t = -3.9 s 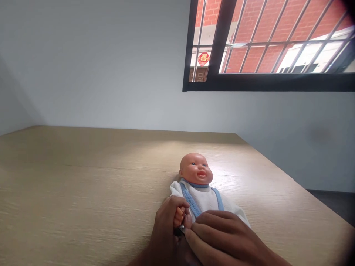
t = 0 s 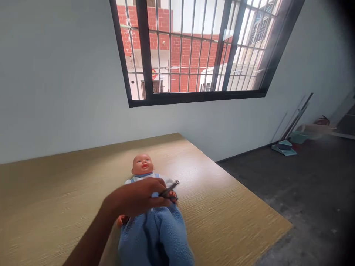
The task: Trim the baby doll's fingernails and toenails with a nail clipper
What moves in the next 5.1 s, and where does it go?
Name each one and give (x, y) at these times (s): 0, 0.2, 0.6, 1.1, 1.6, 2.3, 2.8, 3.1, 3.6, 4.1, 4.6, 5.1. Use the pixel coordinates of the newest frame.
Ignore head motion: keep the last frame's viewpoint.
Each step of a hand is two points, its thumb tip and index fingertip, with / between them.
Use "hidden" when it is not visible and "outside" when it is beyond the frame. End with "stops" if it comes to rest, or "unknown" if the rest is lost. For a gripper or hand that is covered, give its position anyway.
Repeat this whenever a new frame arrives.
metal nail clipper: hidden (159, 186) (182, 205) (181, 164) (181, 174) (177, 179) (176, 184) (171, 187) (172, 185) (174, 185) (172, 184) (175, 180)
baby doll in blue overalls: (151, 218) (151, 218) (151, 218) (148, 202) (149, 193) stops

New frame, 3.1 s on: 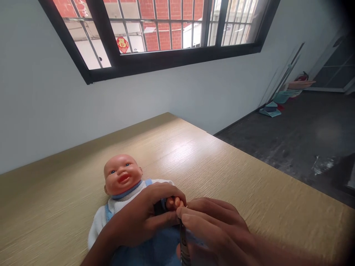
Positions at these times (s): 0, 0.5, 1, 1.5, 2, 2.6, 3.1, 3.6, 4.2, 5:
metal nail clipper: (184, 238) (183, 219) (192, 234) (187, 239) (191, 218) (190, 221) (194, 248) (192, 248) (184, 230) (184, 229)
left hand: (185, 212)/(186, 209) (178, 214)/(186, 208) (183, 213)/(188, 207) (183, 204)/(188, 205) (183, 207)/(186, 214) (187, 215)/(186, 226) (187, 216)/(195, 214) (187, 216)/(191, 219) (183, 216)/(192, 217) (182, 216)/(191, 226)
right hand: (185, 237)/(177, 223) (175, 259)/(166, 246) (190, 242)/(187, 219) (189, 235)/(184, 227) (196, 234)/(179, 203) (196, 235)/(186, 202) (194, 245)/(186, 239) (194, 250)/(178, 231) (183, 234)/(171, 211) (188, 239)/(169, 223)

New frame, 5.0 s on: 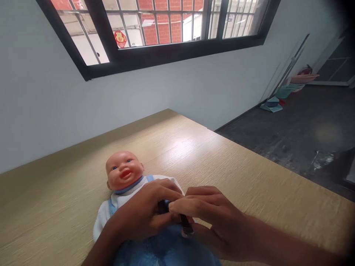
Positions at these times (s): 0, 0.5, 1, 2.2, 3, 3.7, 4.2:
metal nail clipper: (186, 223) (240, 243) hidden hidden hidden hidden hidden
baby doll in blue overalls: (144, 222) outside outside outside outside outside outside
left hand: (184, 212)/(193, 221) (174, 229)/(180, 203) unknown
right hand: (190, 233)/(171, 218) (230, 253)/(234, 215) unknown

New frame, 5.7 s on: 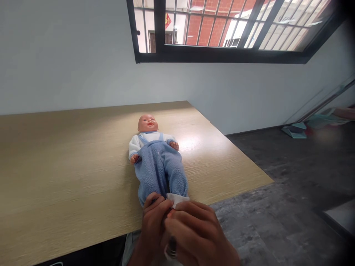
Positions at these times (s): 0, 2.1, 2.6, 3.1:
metal nail clipper: (172, 247) (166, 231) (157, 226) (168, 231)
right hand: (173, 241)/(165, 230) (168, 229)/(164, 215) (155, 227)/(154, 222) (166, 241)/(163, 217)

